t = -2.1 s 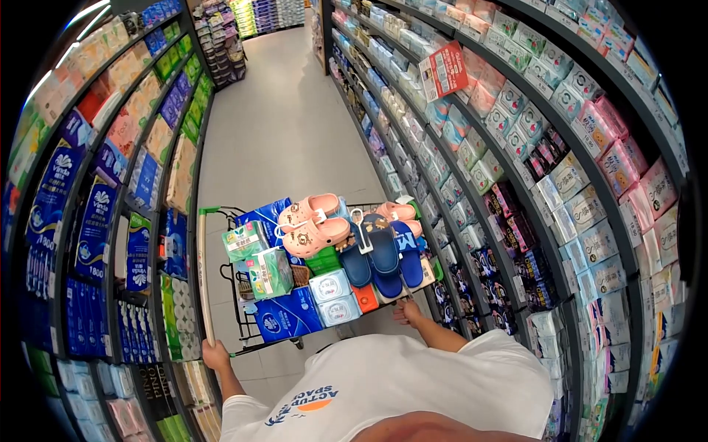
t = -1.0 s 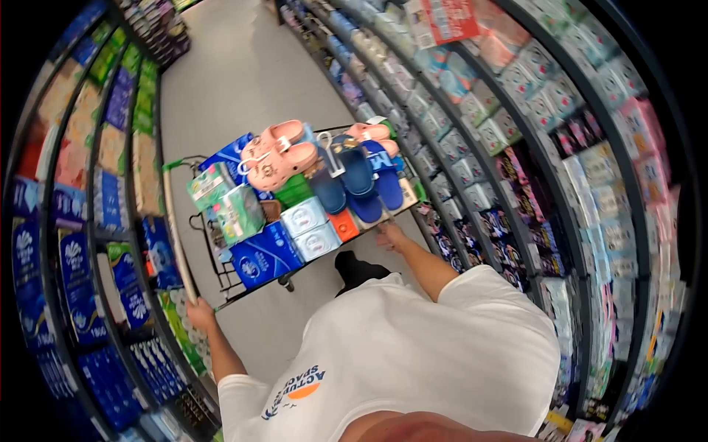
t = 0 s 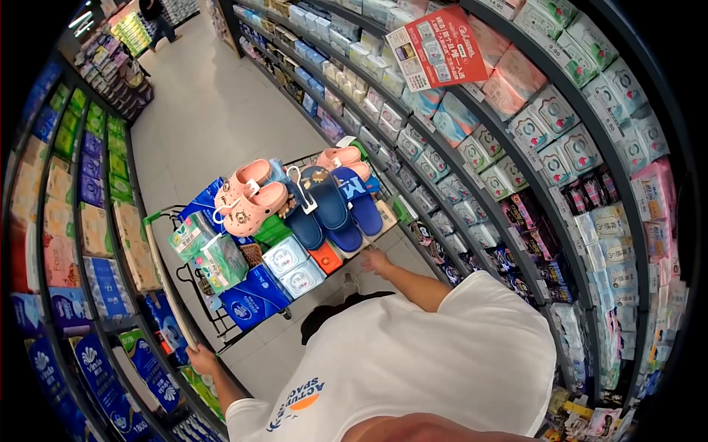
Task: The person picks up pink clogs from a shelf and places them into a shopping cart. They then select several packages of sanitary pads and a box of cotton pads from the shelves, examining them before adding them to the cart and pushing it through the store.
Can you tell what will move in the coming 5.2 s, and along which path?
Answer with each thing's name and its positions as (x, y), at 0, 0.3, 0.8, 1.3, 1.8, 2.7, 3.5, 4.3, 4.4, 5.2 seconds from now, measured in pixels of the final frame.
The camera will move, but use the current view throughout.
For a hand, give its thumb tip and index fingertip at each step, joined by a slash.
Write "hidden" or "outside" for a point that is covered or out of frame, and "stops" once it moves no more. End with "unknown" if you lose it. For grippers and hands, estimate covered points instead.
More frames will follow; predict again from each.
shopping cart with green-trimmed handle: (281, 240) (277, 234) (274, 225) (269, 211) (274, 208) stops
white and teal sanitary pad pack: (555, 110) (555, 110) (555, 110) (555, 110) (555, 110) (555, 110) (553, 114) (552, 118) (550, 116) (286, 146)
left hand: (199, 345)/(193, 346) (194, 333)/(187, 334) (186, 315)/(181, 317) (135, 200)/(124, 201) (458, 101)/(463, 82) (541, 116)/(536, 95) (537, 117)/(534, 97) (527, 123)/(531, 105) (521, 125)/(525, 106) (295, 186)/(286, 173)
right hand: (361, 250)/(365, 251) (355, 237)/(360, 238) (349, 226)/(358, 228) (357, 236)/(366, 232) (494, 155)/(503, 151) (539, 138)/(556, 141) (537, 137)/(554, 140) (534, 142)/(556, 143) (529, 144)/(552, 145) (318, 180)/(324, 155)

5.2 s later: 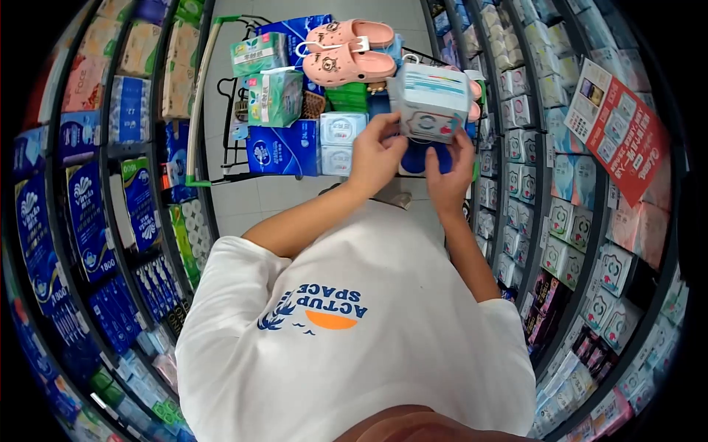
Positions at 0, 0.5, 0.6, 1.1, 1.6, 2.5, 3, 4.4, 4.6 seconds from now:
white and teal sanitary pad pack: (431, 103) (340, 121) (338, 118) (335, 106) (335, 107) (331, 102) stops
white and teal sanitary pad pack: (618, 331) (618, 331) (618, 331) (618, 331) (618, 331) (618, 331) (618, 331) (582, 226) (515, 159)
left hand: (403, 140)/(402, 117) (317, 140)/(320, 129) (315, 136)/(318, 125) (313, 129)/(311, 110) (310, 128)/(304, 109) (527, 219)/(538, 216) (610, 314)/(627, 303) (560, 239)/(586, 208) (495, 184)/(510, 145)
right hand: (432, 151)/(457, 130) (349, 150)/(362, 126) (347, 146)/(360, 123) (341, 139)/(358, 113) (350, 138)/(366, 113) (539, 245)/(554, 246) (593, 333)/(597, 344) (553, 249)/(579, 261) (504, 200)/(533, 195)

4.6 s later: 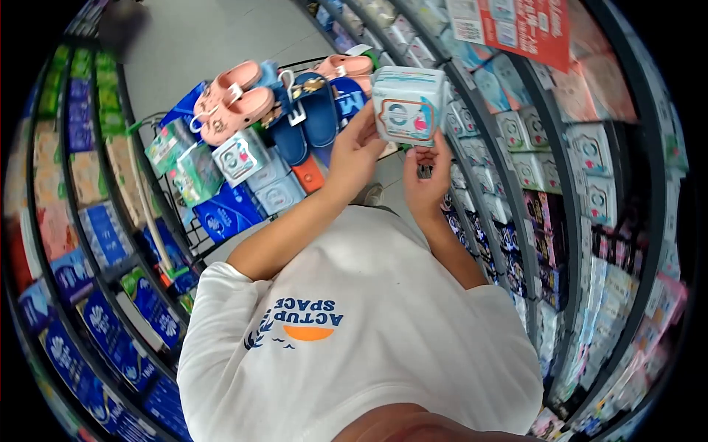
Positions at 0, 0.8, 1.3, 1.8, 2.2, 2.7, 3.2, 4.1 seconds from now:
shopping cart with green-trimmed handle: (265, 160) (265, 160) (265, 160) (265, 160) (263, 140) (250, 136) (242, 121) (215, 77)
white and teal sanitary pad pack: (409, 106) (287, 132) (287, 137) stops
left hand: (385, 146)/(381, 99) (272, 163)/(264, 150) (274, 177)/(257, 151) (215, 200)/(201, 186) (167, 254)/(156, 261) (165, 252)/(165, 259) (149, 225)/(149, 232) (124, 160)/(124, 169)
right hand: (413, 153)/(440, 130) (295, 159)/(297, 133) (294, 167)/(297, 140) (339, 136)/(342, 116) (408, 138)/(405, 144) (391, 112)/(389, 124) (367, 78)/(371, 88) (313, 15)/(328, 31)

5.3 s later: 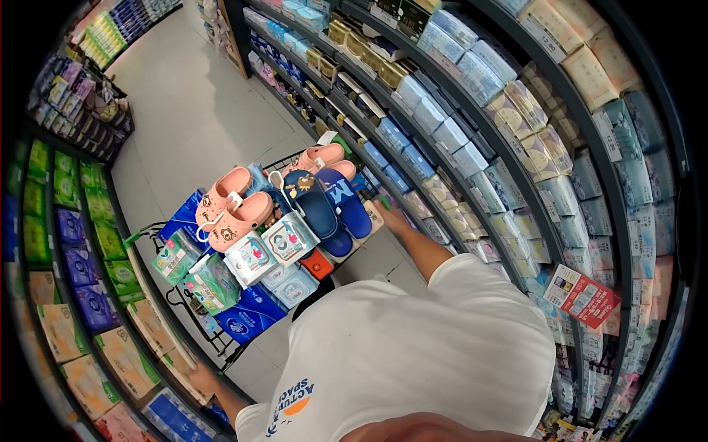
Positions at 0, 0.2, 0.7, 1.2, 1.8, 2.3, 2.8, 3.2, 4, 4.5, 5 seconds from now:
shopping cart with green-trimmed handle: (269, 245) (258, 233) (236, 214) (220, 189) (220, 173) (223, 170) (218, 167) stops
dark green and gold cotton pad pack: (414, 15) (414, 15) (414, 15) (414, 15) (414, 15) (414, 15) (414, 15) (414, 15) (419, 9) (401, 4) (343, 35)
left hand: (196, 361)/(193, 368) (183, 347)/(180, 354) (157, 313)/(154, 323) (149, 277)/(140, 285) (146, 255)/(134, 259) (145, 247)/(132, 255) (189, 89)/(186, 85) (342, 26)/(347, 18) outside outside (325, 38)/(324, 37)
right hand: (375, 202)/(391, 205) (363, 191)/(383, 196) (338, 167)/(360, 171) (316, 141)/(339, 142) (305, 120)/(326, 124) (304, 113)/(321, 118) (315, 131)/(321, 137) (377, 54)/(382, 53) (406, 11)/(435, 12) (395, 13)/(417, 6) (343, 52)/(352, 46)

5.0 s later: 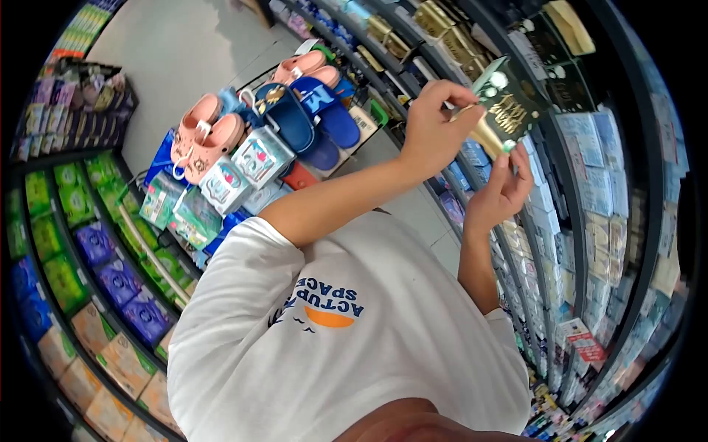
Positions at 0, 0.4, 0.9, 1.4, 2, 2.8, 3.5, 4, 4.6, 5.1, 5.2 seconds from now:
dark green and gold cotton pad pack: (503, 108) (361, 145) (316, 181) (192, 186) (162, 184) stops
dark green and gold cotton pad pack: (559, 31) (559, 31) (559, 31) (559, 31) (559, 31) (559, 31) (559, 31) (559, 31) (570, 31) (588, 55) (585, 62)
left hand: (477, 110)/(472, 100) (347, 161)/(341, 160) (305, 208)/(296, 208) (188, 214)/(183, 214) (154, 205)/(152, 203) (162, 209)/(161, 209) (227, 92)/(226, 89) (519, 18)/outside (576, 12)/(557, 4) (583, 29)/(574, 25) (570, 32)/(561, 29)
right hand: (501, 158)/(516, 150) (378, 161)/(384, 159) (333, 197)/(340, 188) (202, 190)/(201, 167) (164, 182)/(166, 166) (171, 192)/(172, 172) (263, 110)/(268, 98) (546, 74)/(560, 72) (564, 46)/(591, 60) (571, 88)/(604, 89) (564, 102)/(600, 99)

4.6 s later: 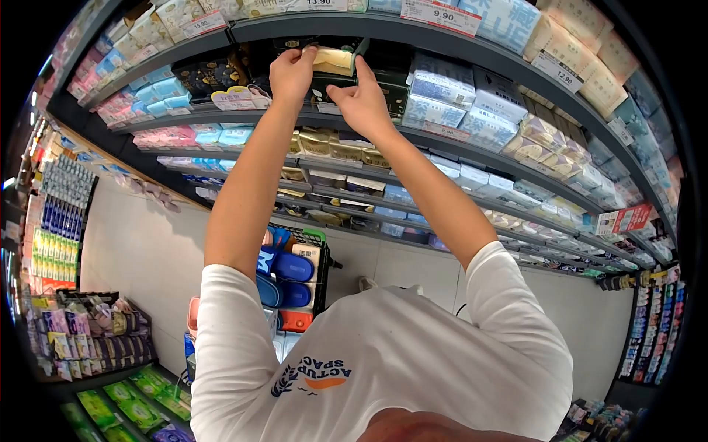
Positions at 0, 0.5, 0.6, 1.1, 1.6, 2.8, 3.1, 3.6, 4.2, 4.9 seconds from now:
shopping cart with green-trimmed handle: (260, 315) (260, 315) (260, 315) (260, 315) (260, 315) (260, 315) (260, 315) (260, 315) (278, 320) (279, 320)
dark green and gold cotton pad pack: (334, 61) (341, 72) (337, 88) (235, 238) (200, 353) stops
left hand: (314, 47)/(307, 56) (311, 68)/(309, 70) (302, 91)/(301, 94) (226, 265)/(224, 270) (204, 368)/(208, 369) (221, 373)/(211, 372) (217, 370)/(211, 371) (233, 428)/(229, 431) outside outside
right hand: (329, 88)/(362, 60) (349, 120)/(371, 78) (348, 141)/(368, 97) (248, 245)/(251, 235) (204, 349)/(203, 337) (209, 376)/(210, 372) outside outside outside/(334, 430) (311, 224)/(323, 228)

